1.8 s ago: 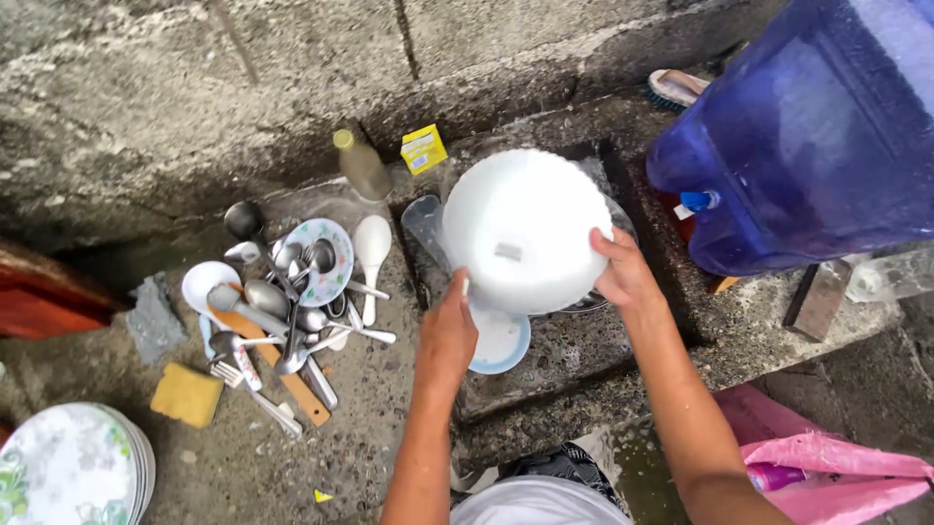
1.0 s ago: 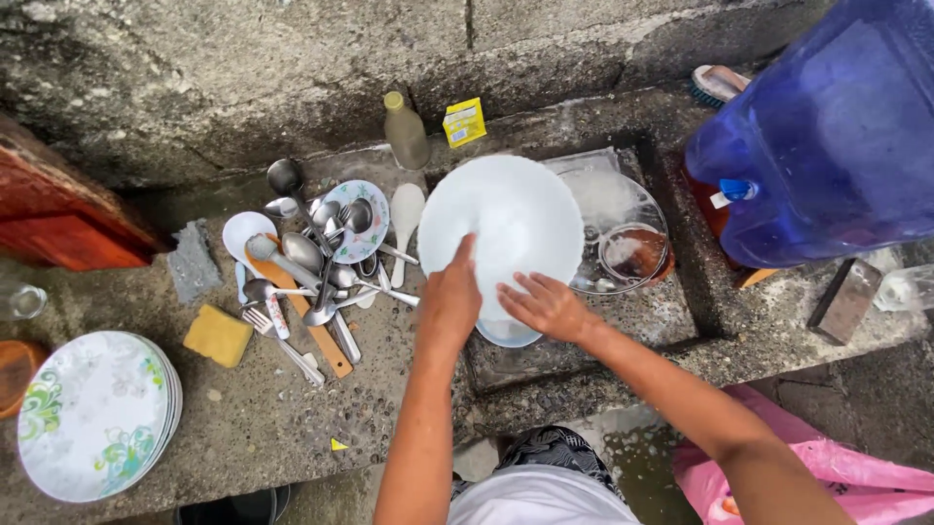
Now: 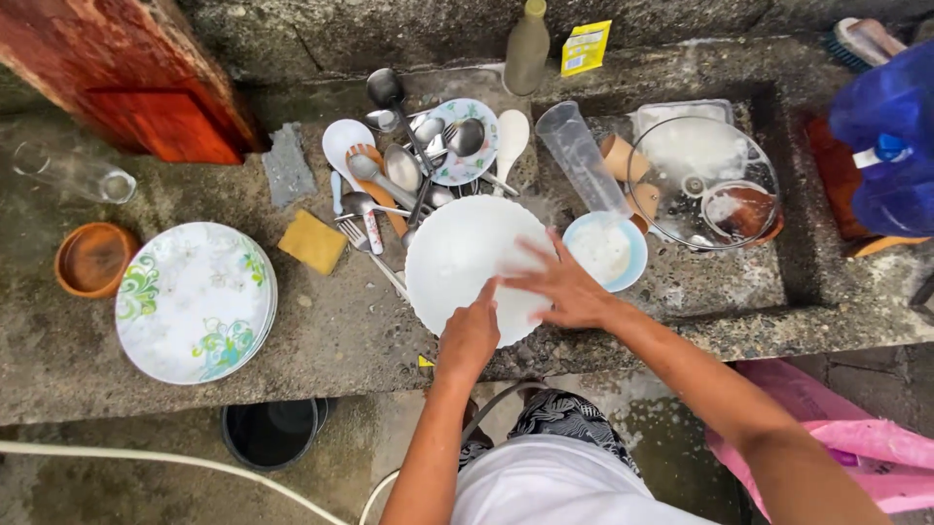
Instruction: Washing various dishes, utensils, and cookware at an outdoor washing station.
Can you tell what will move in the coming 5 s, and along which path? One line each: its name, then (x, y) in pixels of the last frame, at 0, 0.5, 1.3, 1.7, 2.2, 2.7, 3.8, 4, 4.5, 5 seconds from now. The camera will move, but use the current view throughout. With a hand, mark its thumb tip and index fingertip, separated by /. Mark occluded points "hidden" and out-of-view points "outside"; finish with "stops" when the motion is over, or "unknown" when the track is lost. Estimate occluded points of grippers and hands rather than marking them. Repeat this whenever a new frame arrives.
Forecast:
large white scalloped bowl: (479, 270) (473, 270) (495, 260) (440, 222) (206, 280) (192, 304) stops
glass pot lid with black knob: (700, 184) (700, 184) (700, 184) (700, 184) (700, 184) (700, 184) (729, 130) (687, 152) (652, 137) (647, 131)
cream water hose: (489, 296) (507, 283) (416, 315) (359, 343) (368, 353) (422, 283) (703, 226) (691, 171) (659, 223) (603, 193)
left hand: (491, 305)/(491, 279) (509, 290)/(510, 263) (411, 331)/(413, 304) (356, 344)/(366, 326) (367, 359)/(373, 342) (410, 296)/(422, 265) (688, 237)/(706, 202) (682, 195)/(696, 152) (638, 237)/(647, 206) (602, 211)/(603, 172)
right hand: (523, 311)/(505, 271) (526, 228)/(528, 221) (505, 328)/(470, 299) (467, 230)/(471, 216) (259, 333)/(231, 327) (420, 214)/(420, 217) (751, 168)/(741, 156) (760, 155)/(738, 150) (742, 141)/(715, 136) (687, 154)/(680, 141)

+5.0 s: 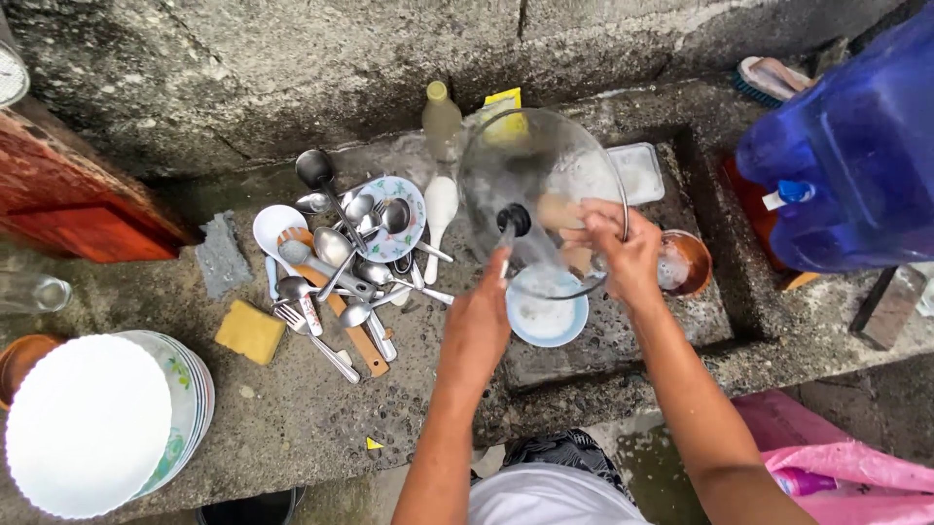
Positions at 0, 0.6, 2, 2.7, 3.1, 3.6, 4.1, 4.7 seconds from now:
glass pot lid with black knob: (543, 203) (493, 192) (14, 389) outside stops
tall clear plastic container: (494, 213) (494, 213) (494, 213) (494, 213) (494, 213) (510, 206) (540, 233) (411, 219)
cream water hose: (504, 268) (472, 275) outside (205, 409) (432, 371) (500, 298) (505, 279) (372, 315)
left hand: (504, 287)/(502, 247) (463, 289)/(460, 255) outside (198, 426)/(207, 377) (421, 383)/(435, 353) (493, 311)/(497, 287) (502, 288)/(507, 266) (372, 328)/(370, 300)
right hand: (590, 220)/(584, 206) (520, 272)/(504, 262) (70, 367)/(72, 354) (278, 291)/(274, 292) (496, 283)/(488, 281) (515, 254)/(539, 215) (556, 249)/(552, 207) (421, 221)/(391, 194)

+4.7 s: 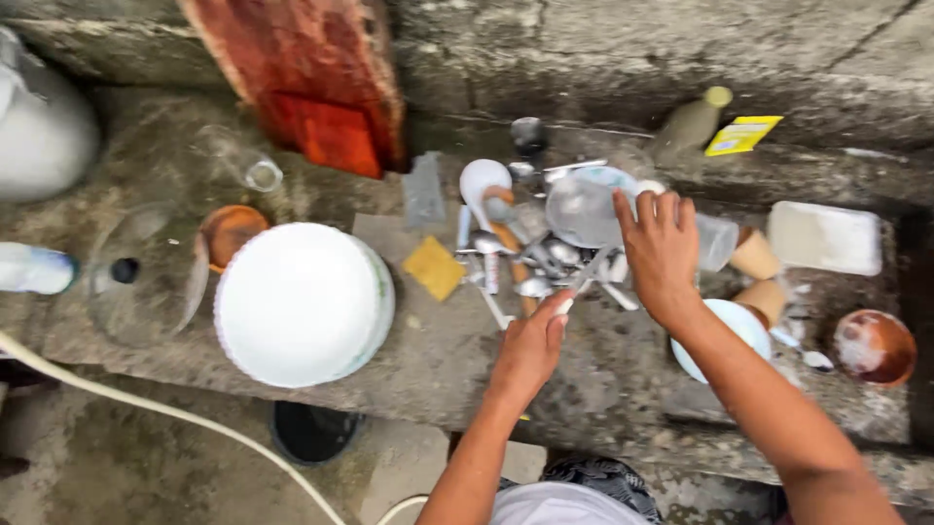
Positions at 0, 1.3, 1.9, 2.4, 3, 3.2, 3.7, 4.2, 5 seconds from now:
tall clear plastic container: (639, 223) hidden hidden (318, 190) stops
dark brown wooden bowl: (874, 347) (874, 347) (800, 347) (711, 301) (600, 323) (598, 316) (566, 293) (314, 312) hidden
clear rectangular plastic tub: (825, 238) (825, 238) (825, 238) (825, 238) (825, 238) (825, 238) (825, 238) (825, 238) (839, 256)
cream water hose: (563, 306) (706, 400) (814, 389) (735, 333) (560, 351) (566, 363) (517, 344) (469, 332) (778, 344)
left hand: (559, 319)/(565, 290) (697, 405)/(716, 389) (810, 395)/(822, 374) (722, 338)/(726, 320) (557, 355)/(563, 330) (559, 370)/(567, 349) (517, 357)/(525, 331) (471, 347)/(472, 320) (765, 356)/(768, 326)
right hand: (633, 226)/(614, 189) (746, 351)/(751, 342) (853, 348)/(826, 337) (710, 356)/(706, 341) (574, 357)/(585, 332) (565, 345)/(578, 308) (589, 280)/(581, 278) (348, 334)/(344, 316) (745, 269)/(773, 258)

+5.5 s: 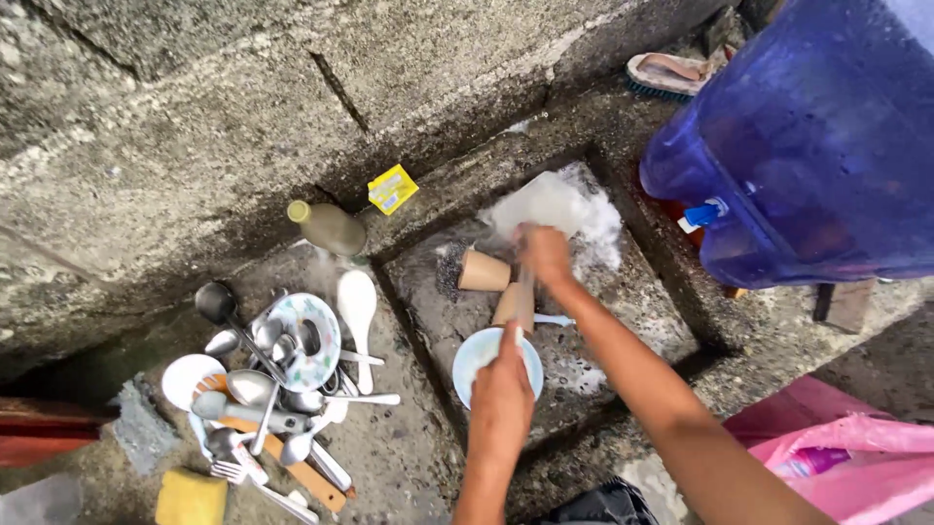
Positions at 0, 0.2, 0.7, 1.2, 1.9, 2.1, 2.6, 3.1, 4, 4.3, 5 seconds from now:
clear rectangular plastic tub: (537, 211) (534, 234) (479, 303) (375, 456) (384, 438) (372, 458) (391, 436) (466, 366) (391, 439) (392, 432) (281, 464)
cream water hose: (518, 337) (551, 319) (473, 375) (376, 495) (377, 498) (345, 502) (371, 522) (447, 473) (346, 511) (366, 516) outside
left hand: (520, 356)/(517, 321) (542, 336)/(538, 301) (469, 387)/(473, 360) (372, 510)/(376, 479) (374, 513)/(372, 483) (343, 518)/(343, 486) outside/(368, 501) (444, 489)/(443, 454) outside/(338, 497) outside/(362, 500) outside
right hand: (520, 234)/(520, 233) (570, 220)/(564, 221) (520, 308)/(517, 294) (413, 487)/(394, 452) (405, 471)/(393, 438) (396, 491)/(375, 457) (389, 411)/(387, 403) (506, 339)/(503, 346) (405, 450)/(370, 447) (409, 460)/(389, 453) (320, 381)/(328, 404)

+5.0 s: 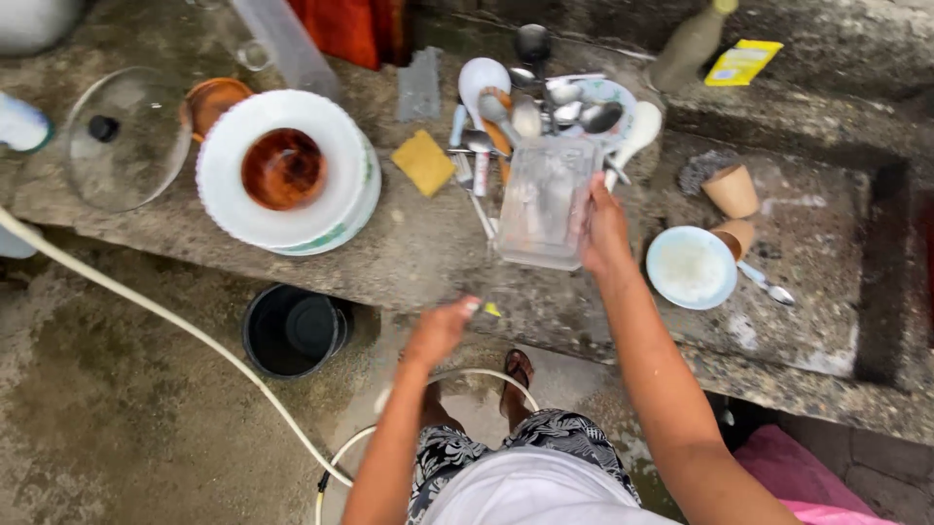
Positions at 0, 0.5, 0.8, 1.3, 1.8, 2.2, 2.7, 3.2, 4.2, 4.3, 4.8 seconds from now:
clear rectangular plastic tub: (549, 203) (272, 150) (276, 174) stops
tan cup: (734, 238) (734, 238) (734, 238) (734, 238) (700, 254) (688, 221) (629, 212) (629, 212) (620, 215) (629, 214) (494, 193)
tan cup: (731, 191) (731, 191) (731, 191) (731, 191) (731, 191) (731, 191) (731, 191) (699, 213) (636, 205) (645, 207) (507, 175)
cream water hose: (470, 308) (403, 306) (420, 284) (586, 327) (662, 284) (658, 256) (651, 251) (670, 253) (589, 262) (584, 271) (481, 260)
left hand: (468, 310)/(476, 300) (400, 302)/(410, 297) (411, 291)/(426, 280) (580, 325)/(588, 318) (657, 286)/(660, 275) (656, 263)/(660, 246) (650, 255)/(648, 241) (668, 260)/(670, 246) (590, 270)/(590, 252) (583, 277)/(584, 259) (479, 271)/(480, 254)
right hand: (595, 174)/(586, 196) (322, 144)/(324, 142) (448, 209)/(449, 193) (635, 290)/(647, 285) (686, 245)/(703, 254) (653, 236)/(690, 210) (649, 211)/(671, 180) (679, 230)/(717, 197) (610, 231)/(647, 168) (603, 227)/(663, 172) (482, 205)/(525, 161)

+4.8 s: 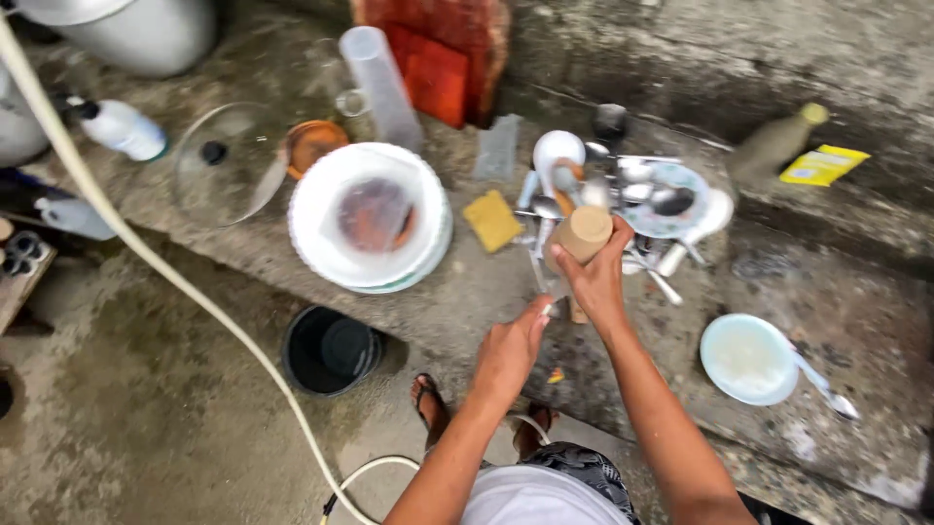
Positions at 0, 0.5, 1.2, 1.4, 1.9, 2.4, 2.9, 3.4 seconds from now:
tan cup: (572, 245) (216, 229) hidden hidden hidden hidden hidden (342, 233)
tan cup: (588, 229) (202, 222) hidden hidden hidden hidden hidden (330, 223)
small light blue bowl: (749, 359) (749, 359) (749, 359) (700, 360) (762, 343) (615, 322) stops
small spoon with light blue handle: (823, 385) (823, 385) (823, 385) (823, 385) (823, 385) (823, 385) (783, 335) (635, 292)
cream water hose: (547, 309) (424, 304) (571, 379) (612, 370) (725, 346) (719, 366) (743, 381) (639, 344)
left hand: (544, 320)/(547, 302) (418, 317)/(426, 301) (551, 384)/(578, 371) (599, 381)/(619, 367) (711, 358)/(732, 337) (703, 370)/(723, 354) (726, 389)/(744, 372) (625, 353)/(644, 333)
right hand: (554, 252)/(606, 217) (234, 258)/(248, 214) (660, 337)/(670, 336) (656, 351)/(692, 353) (767, 353)/(765, 347) (653, 355)/(663, 332) (756, 351)/(761, 346) (619, 318)/(623, 305)

